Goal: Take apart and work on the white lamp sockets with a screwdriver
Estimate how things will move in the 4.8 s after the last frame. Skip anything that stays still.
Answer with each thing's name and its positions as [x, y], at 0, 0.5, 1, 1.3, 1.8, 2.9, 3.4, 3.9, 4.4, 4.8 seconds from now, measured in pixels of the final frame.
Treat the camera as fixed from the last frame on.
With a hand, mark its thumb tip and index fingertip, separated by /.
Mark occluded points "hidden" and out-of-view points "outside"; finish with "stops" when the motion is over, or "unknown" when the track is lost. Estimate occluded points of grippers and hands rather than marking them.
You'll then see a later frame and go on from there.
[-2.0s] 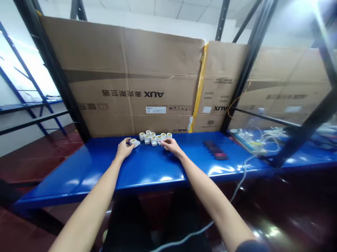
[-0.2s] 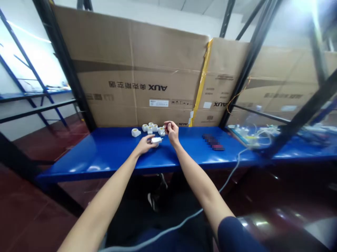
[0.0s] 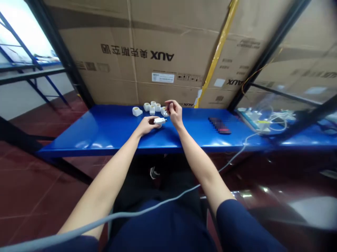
white lamp socket: [159, 122] [160, 122] [160, 122] [160, 122] [160, 122] [159, 122] [160, 122] [158, 121] [158, 121] [151, 116]
left hand: [162, 126]/[161, 118] [163, 127]/[163, 119] [162, 127]/[163, 119] [163, 127]/[163, 120] [163, 127]/[163, 120] [162, 126]/[162, 119] [162, 126]/[162, 119] [162, 126]/[162, 119] [161, 125]/[161, 118] [157, 121]/[151, 113]

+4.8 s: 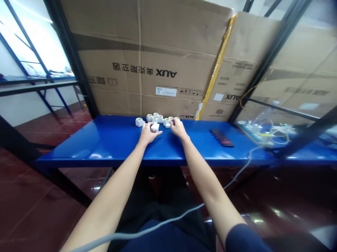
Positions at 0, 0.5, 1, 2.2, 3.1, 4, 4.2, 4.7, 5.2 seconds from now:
small screwdriver: [173, 122] [170, 122] [173, 120] [162, 123] [160, 123] [160, 122] [160, 121] [160, 121] [167, 118]
white lamp socket: [167, 123] [166, 123] [168, 121] [159, 138] stops
left hand: [160, 133]/[155, 125] [160, 131]/[155, 124] [166, 129]/[162, 119] [162, 142]/[154, 144] stops
right hand: [170, 122]/[169, 123] [167, 123]/[166, 121] [168, 122]/[170, 122] [162, 114]/[164, 118] [159, 117]/[161, 117] [160, 115]/[159, 116] [159, 116]/[160, 114] [158, 117]/[159, 114] [163, 117]/[164, 118]

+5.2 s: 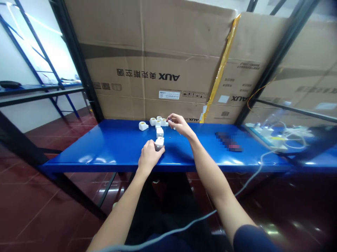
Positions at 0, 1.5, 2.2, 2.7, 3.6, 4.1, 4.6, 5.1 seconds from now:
small screwdriver: [170, 122] [170, 125] [162, 129] [158, 131] stops
left hand: [163, 146]/[157, 148] [162, 146]/[157, 138] stops
right hand: [166, 121]/[167, 122] [171, 115]/[170, 116] [162, 126]/[159, 126] [157, 133]/[155, 134] [158, 131]/[157, 132] [158, 131]/[157, 133] [158, 131]/[156, 133] [156, 131]/[156, 127]

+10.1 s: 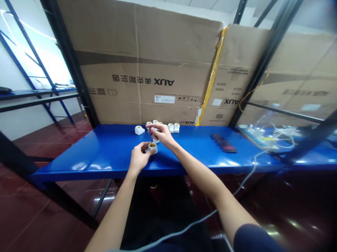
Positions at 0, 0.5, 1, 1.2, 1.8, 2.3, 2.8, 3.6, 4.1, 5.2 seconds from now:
small screwdriver: [152, 134] [153, 134] [165, 128] [158, 132] [155, 136] [155, 137] [154, 135] stops
right hand: [148, 128]/[148, 129] [148, 128]/[147, 131] [165, 117]/[162, 117] [158, 125]/[159, 124] [149, 139]/[151, 138] [149, 141]/[151, 141] [150, 137]/[148, 134] [150, 130]/[150, 131] stops

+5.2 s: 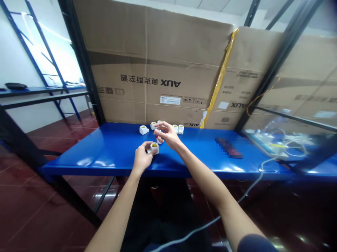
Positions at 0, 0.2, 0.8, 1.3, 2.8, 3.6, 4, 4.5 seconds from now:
small screwdriver: [158, 133] [158, 133] [159, 131] [163, 136] [166, 129] [174, 135] hidden hidden
left hand: [157, 150]/[155, 143] [157, 150]/[155, 144] [158, 149]/[155, 143] [157, 143]/[151, 139] [154, 147]/[151, 140] [154, 149]/[151, 142] [158, 154]/[156, 146] [158, 156]/[157, 148]
right hand: [154, 131]/[157, 129] [155, 131]/[157, 130] [159, 124]/[157, 126] [156, 142]/[155, 137] [160, 128]/[157, 128] [167, 138]/[168, 136] [156, 152]/[153, 147] [157, 154]/[155, 148]

